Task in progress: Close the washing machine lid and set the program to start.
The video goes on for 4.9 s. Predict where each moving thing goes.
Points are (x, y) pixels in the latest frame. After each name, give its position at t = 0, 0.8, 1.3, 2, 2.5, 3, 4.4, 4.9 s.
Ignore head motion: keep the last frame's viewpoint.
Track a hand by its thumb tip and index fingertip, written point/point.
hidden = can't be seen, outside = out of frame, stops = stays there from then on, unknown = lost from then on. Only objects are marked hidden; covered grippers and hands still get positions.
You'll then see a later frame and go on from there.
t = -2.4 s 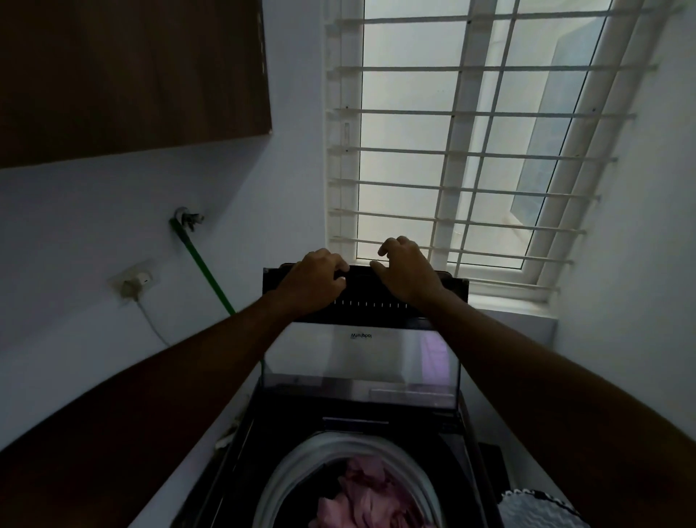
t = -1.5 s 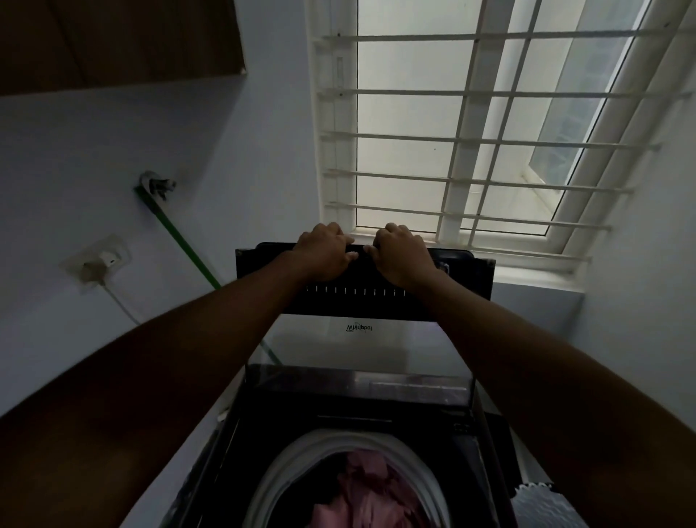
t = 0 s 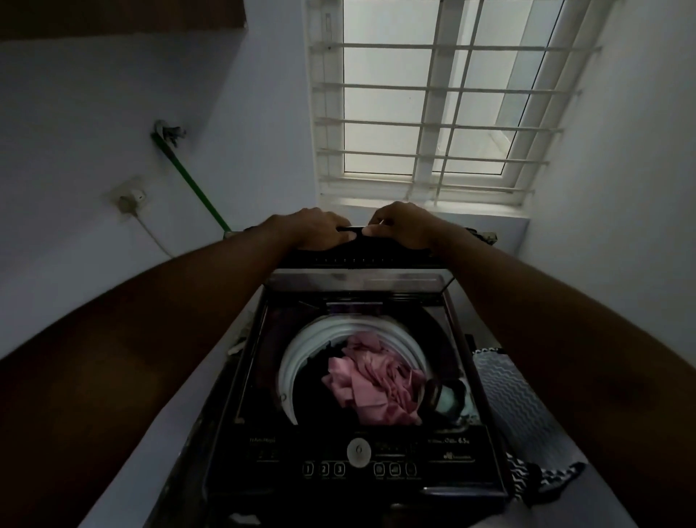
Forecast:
glass washing machine lid: (360, 261) (353, 301) (355, 343) (354, 351) stops
left hand: (355, 234)/(350, 230) (358, 327)/(347, 309) (359, 397)/(340, 367) (357, 418)/(339, 388) (351, 406)/(338, 386) (341, 378)/(337, 374) (144, 194)/(138, 178) (133, 201)/(131, 182)
right hand: (363, 231)/(372, 234) (362, 324)/(375, 313) (375, 410)/(366, 371) (371, 430)/(368, 396) (366, 408)/(364, 385) (341, 388)/(327, 370) (159, 195)/(157, 183) (138, 203)/(138, 200)

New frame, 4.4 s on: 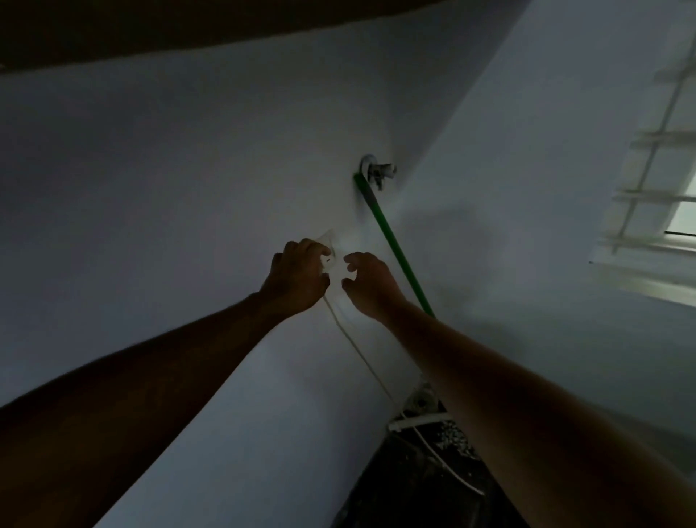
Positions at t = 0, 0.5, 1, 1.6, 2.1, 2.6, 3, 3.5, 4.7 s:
left hand: (328, 278)/(325, 253) (316, 274)/(318, 245) (319, 268)/(324, 230) (325, 278)/(330, 244) (375, 278)/(371, 243) (564, 519)/(568, 465) outside outside unknown
right hand: (346, 281)/(347, 259) (321, 276)/(323, 269) (320, 275)/(324, 262) (346, 281)/(344, 253) (403, 291)/(387, 262) outside/(640, 480) outside outside unknown

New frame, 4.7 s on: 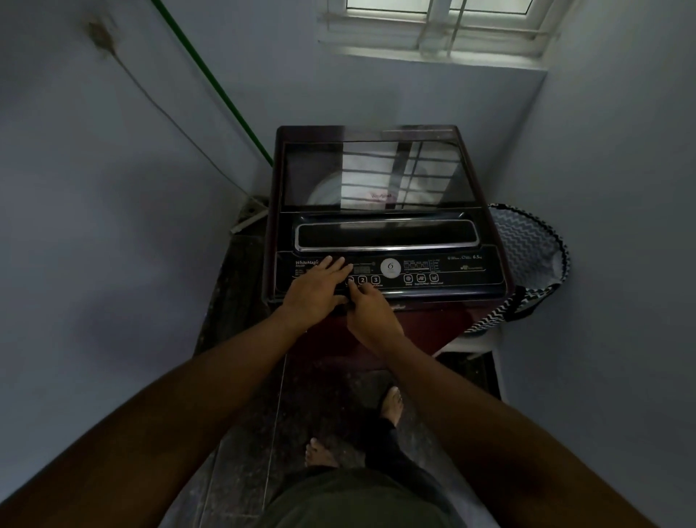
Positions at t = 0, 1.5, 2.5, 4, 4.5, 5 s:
left hand: (346, 297)/(350, 261) (340, 278)/(349, 256) (357, 295)/(363, 254) stops
right hand: (352, 304)/(352, 276) (343, 290)/(349, 299) (370, 307)/(366, 274) (371, 303)/(364, 272) (372, 314)/(364, 275) (369, 300)/(361, 273)

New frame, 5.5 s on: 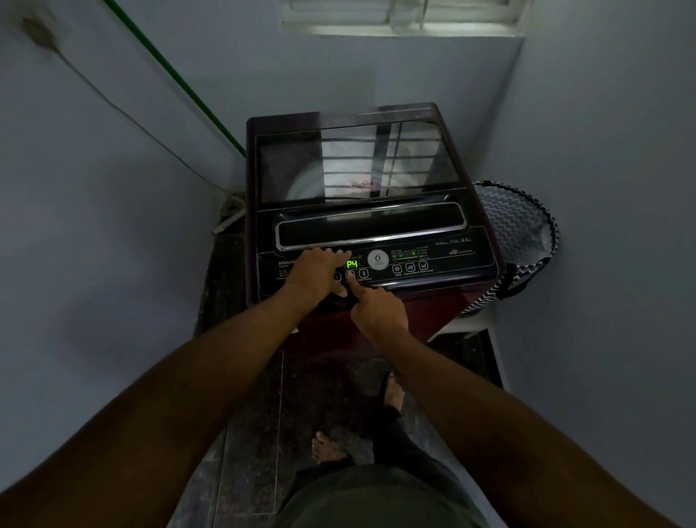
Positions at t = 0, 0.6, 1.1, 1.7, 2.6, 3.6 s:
left hand: (343, 295)/(347, 248) (352, 294)/(350, 249) (355, 296)/(356, 251) (353, 293)/(355, 250) (356, 294)/(356, 251) (344, 253)/(331, 226)
right hand: (362, 305)/(351, 270) (359, 296)/(351, 268) (367, 289)/(366, 267) (362, 284)/(365, 284) (360, 294)/(367, 277) (352, 247)/(363, 220)

